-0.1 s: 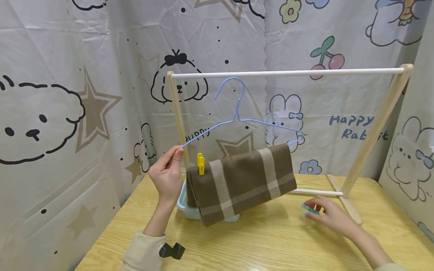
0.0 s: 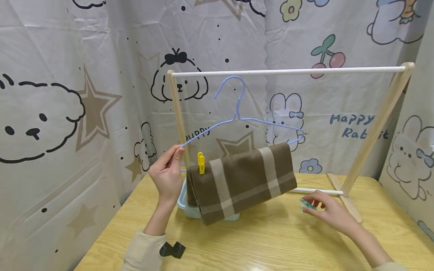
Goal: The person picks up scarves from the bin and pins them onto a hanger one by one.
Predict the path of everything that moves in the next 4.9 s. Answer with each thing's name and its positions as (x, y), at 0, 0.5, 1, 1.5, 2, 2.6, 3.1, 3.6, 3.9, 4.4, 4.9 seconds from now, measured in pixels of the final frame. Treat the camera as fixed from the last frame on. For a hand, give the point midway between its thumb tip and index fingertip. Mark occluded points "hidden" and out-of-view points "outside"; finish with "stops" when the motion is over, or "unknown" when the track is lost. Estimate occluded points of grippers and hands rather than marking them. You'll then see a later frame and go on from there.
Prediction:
light blue wire hanger: (237, 120) (241, 121) (243, 120) (246, 118) (250, 122) (262, 129) (254, 123) (266, 123) (273, 123) (287, 116) (316, 104)
brown plaid scarf: (242, 182) (243, 184) (244, 184) (248, 185) (250, 187) (253, 194) (261, 197) (273, 198) (279, 200) (289, 196) (306, 185)
yellow clothespin: (201, 163) (203, 163) (204, 163) (204, 163) (205, 165) (209, 167) (207, 168) (217, 163) (223, 162) (235, 154) (255, 138)
teal clothespin: (308, 204) (301, 175) (299, 160) (296, 150) (297, 153) (299, 162) (307, 161) (322, 167) (329, 170) (340, 169) (365, 162)
right hand: (300, 202) (297, 176) (300, 156) (296, 150) (299, 152) (297, 162) (318, 141) (330, 143) (340, 144) (355, 142) (387, 133)

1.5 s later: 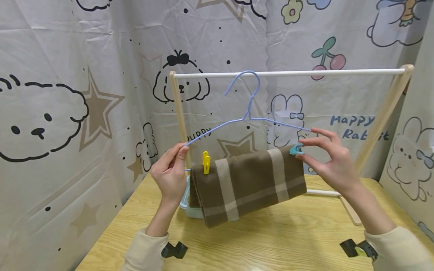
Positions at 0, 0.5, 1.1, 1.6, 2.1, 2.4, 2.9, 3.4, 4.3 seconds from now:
light blue wire hanger: (248, 119) (252, 123) (263, 130) (255, 123) (267, 123) (274, 123) (288, 117) (316, 105) (335, 87)
brown plaid scarf: (249, 184) (251, 187) (254, 194) (262, 196) (274, 197) (279, 199) (289, 195) (307, 185) (324, 163)
yellow clothespin: (206, 163) (207, 165) (211, 167) (209, 167) (219, 163) (225, 162) (237, 154) (256, 139) (283, 117)
teal clothespin: (296, 150) (298, 153) (300, 162) (307, 160) (322, 167) (329, 169) (340, 169) (365, 162) (376, 143)
right hand: (297, 151) (300, 153) (298, 162) (318, 142) (331, 143) (340, 145) (355, 143) (386, 134) (397, 116)

